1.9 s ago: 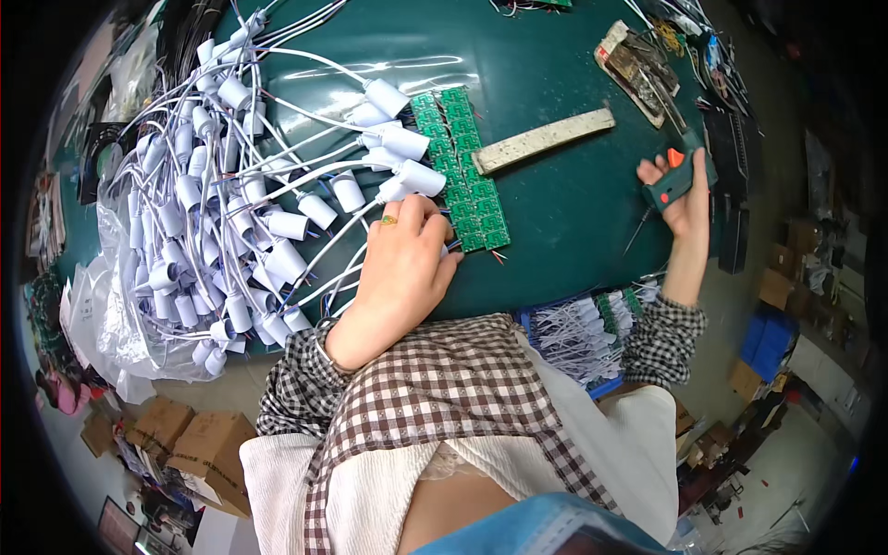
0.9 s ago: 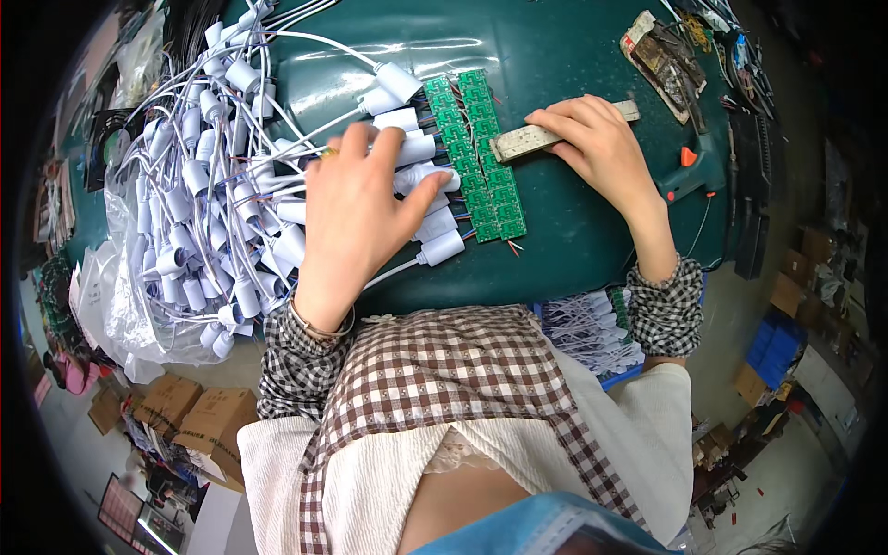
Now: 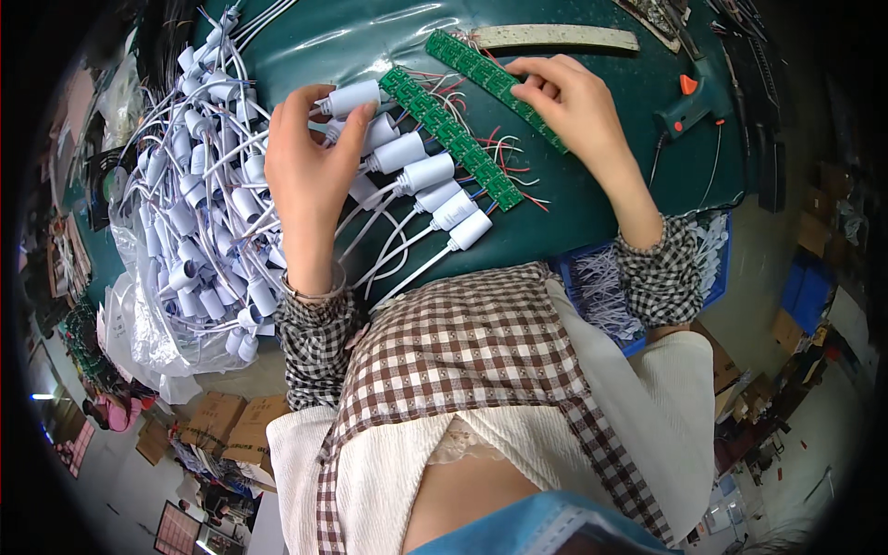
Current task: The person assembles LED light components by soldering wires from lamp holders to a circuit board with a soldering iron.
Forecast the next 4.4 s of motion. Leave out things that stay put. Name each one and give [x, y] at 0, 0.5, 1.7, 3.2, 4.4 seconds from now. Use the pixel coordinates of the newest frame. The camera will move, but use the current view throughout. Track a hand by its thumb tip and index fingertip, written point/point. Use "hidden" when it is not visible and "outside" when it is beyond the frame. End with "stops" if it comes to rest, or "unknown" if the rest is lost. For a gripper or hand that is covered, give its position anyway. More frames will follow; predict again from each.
worn white bar: [555, 37] [555, 37] [555, 37] [555, 37] [527, 31]
circuit board strip with attached lamp holders: [447, 140] [448, 113] [486, 61] hidden hidden
green circuit board strip: [499, 87] [511, 77] [511, 77] [511, 77] [457, 78]
left hand: [368, 106]/[327, 92] [340, 129]/[290, 97] [473, 138]/[462, 104] [454, 145]/[442, 109] [426, 79]/[420, 30]
right hand: [516, 91]/[513, 69] [522, 144]/[517, 115] [476, 203]/[552, 106] [599, 44]/[585, 4] [516, 56]/[471, 28]

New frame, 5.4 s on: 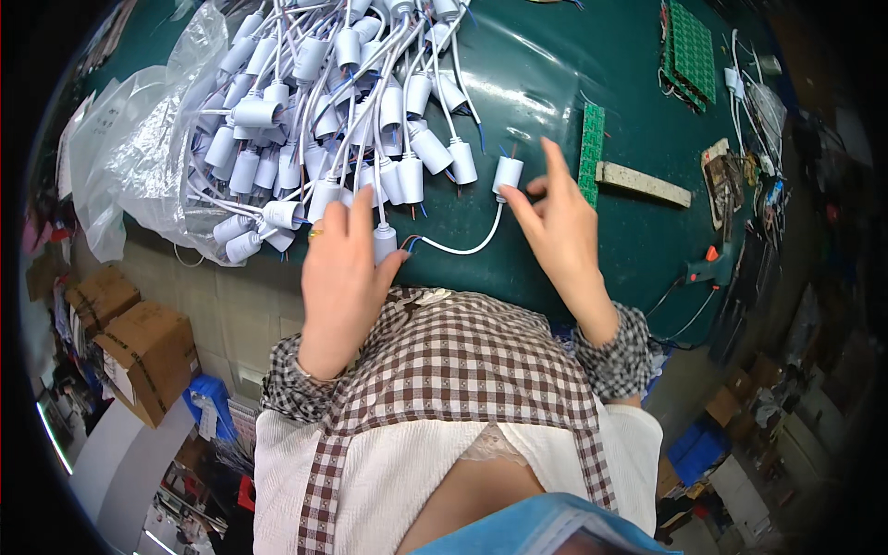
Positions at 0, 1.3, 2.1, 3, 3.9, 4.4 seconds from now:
green soldering gun: [721, 258] [713, 269] [726, 242] [645, 228] [647, 235] [655, 229]
white lamp holder with cable: [508, 175] [556, 94] [549, 104] stops
left hand: [389, 251]/[369, 197] [566, 104]/[556, 99] [556, 113]/[549, 112] stops
right hand: [506, 194]/[543, 153] [704, 259]/[698, 292] [706, 255]/[707, 236] [590, 246]/[615, 226] [592, 250]/[623, 232] [603, 246]/[627, 223]

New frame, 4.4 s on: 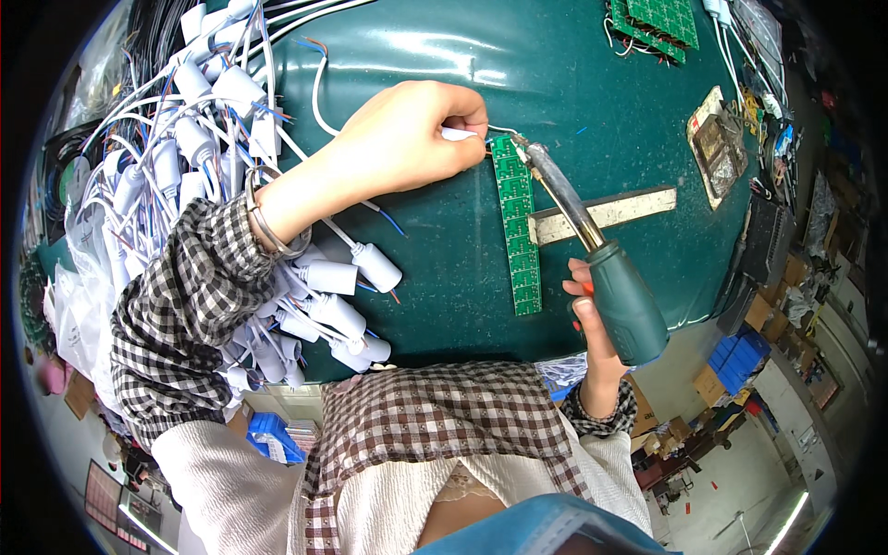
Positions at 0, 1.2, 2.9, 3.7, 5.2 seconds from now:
green soldering gun: [619, 284] [611, 291] [607, 295] [649, 305] [660, 303]
white lamp holder with cable: [376, 266] [376, 266] [376, 266] [376, 266] [453, 177]
left hand: [466, 143]/[460, 136] [469, 142]/[462, 131] [467, 143]/[460, 130] [480, 137]/[461, 115] [467, 175]/[463, 151]
right hand: [559, 300]/[592, 254] [549, 306]/[585, 268] [540, 307]/[583, 271] [596, 311]/[618, 278] [616, 317]/[624, 277]

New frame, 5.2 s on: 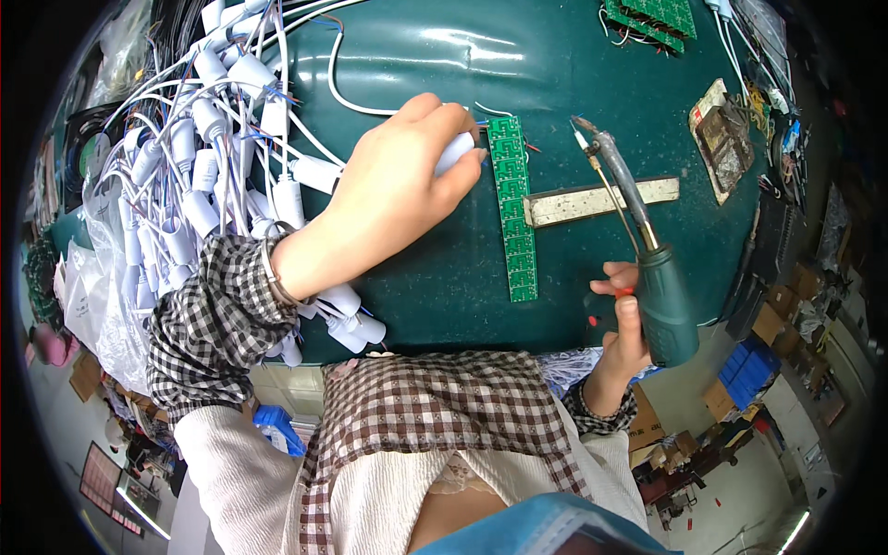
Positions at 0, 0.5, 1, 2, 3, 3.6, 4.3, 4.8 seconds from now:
green soldering gun: [662, 287] [656, 289] [609, 288] [593, 283] [615, 284] [604, 288] [599, 285] [613, 287]
right hand: [616, 300]/[626, 261] [607, 301]/[624, 259] [544, 300]/[577, 269] [537, 295]/[568, 266] [551, 297]/[586, 261] [539, 299]/[574, 268] [536, 298]/[568, 268] [549, 298]/[581, 268]

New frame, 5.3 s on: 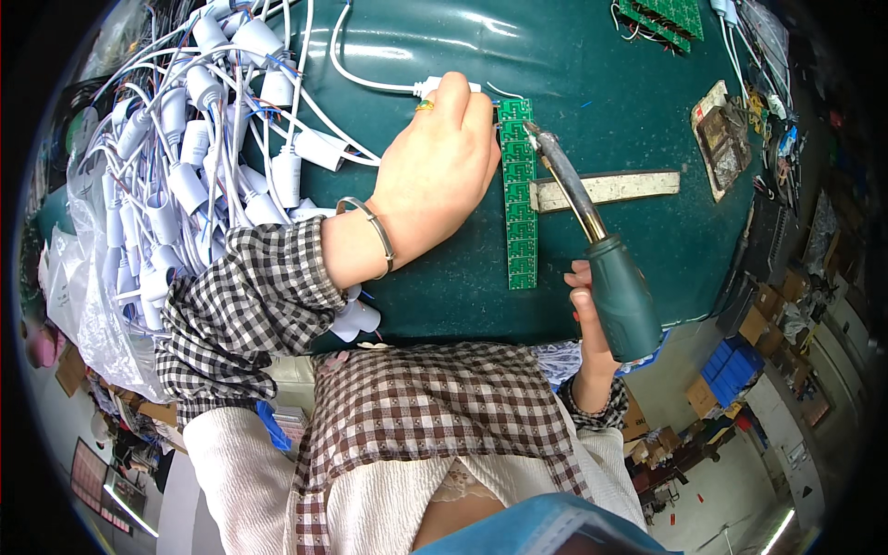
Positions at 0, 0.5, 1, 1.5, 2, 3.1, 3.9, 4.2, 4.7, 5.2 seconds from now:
green soldering gun: [619, 282] [631, 284] [657, 277] [661, 289] [678, 301] [667, 304] [611, 300] [601, 296] [598, 292] [608, 294]
white lamp holder with cable: hidden hidden hidden [245, 0] [552, 208] [461, 138] [467, 148] stops
left hand: [483, 135]/[476, 119] [485, 131]/[475, 117] [257, 85]/[272, 37] [241, 56]/[251, 36] [399, 335]/[425, 332] [472, 141]/[472, 129] [481, 140]/[478, 131] stops
right hand: [554, 288]/[586, 257] [564, 288]/[607, 251] [609, 279]/[624, 256] [617, 288]/[628, 265] [644, 297]/[650, 273] [628, 306]/[635, 272] [549, 305]/[583, 276] [536, 300]/[572, 272] [535, 298]/[569, 272] [540, 300]/[579, 272]

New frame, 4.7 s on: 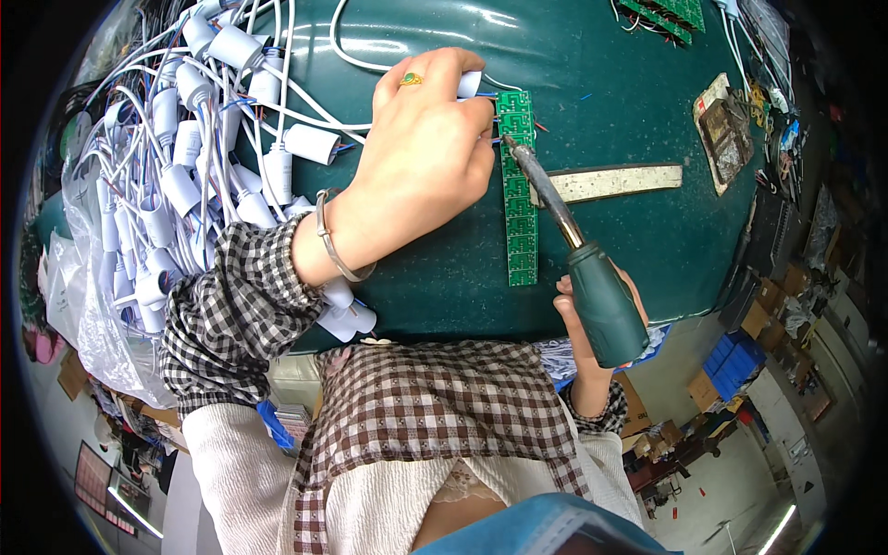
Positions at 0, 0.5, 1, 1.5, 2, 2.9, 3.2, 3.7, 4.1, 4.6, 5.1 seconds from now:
green soldering gun: [601, 289] [610, 291] [609, 292] [605, 291] [601, 288] [593, 292] [608, 295] [675, 285] [736, 262] [732, 251] [715, 265]
white lamp holder with cable: [465, 143] [466, 143] [465, 142] [466, 141] [468, 141] [470, 141] [468, 140] [470, 136] [446, 127] [437, 127] [449, 128]
left hand: [478, 131]/[475, 124] [477, 134]/[472, 125] [477, 131]/[471, 121] [478, 126]/[475, 118] [476, 126]/[475, 119] [474, 124]/[472, 120] [473, 122]/[473, 117] [477, 126]/[477, 120] [459, 130]/[458, 122] [449, 128]/[447, 119] [468, 109]/[462, 98]
right hand: [536, 295]/[570, 268] [541, 297]/[581, 268] [544, 298]/[587, 264] [538, 300]/[574, 268] [537, 298]/[571, 267] [535, 295]/[568, 271] [542, 300]/[581, 269] [661, 297]/[647, 251] [745, 257]/[730, 234] [740, 235]/[725, 220] [719, 280]/[702, 243]

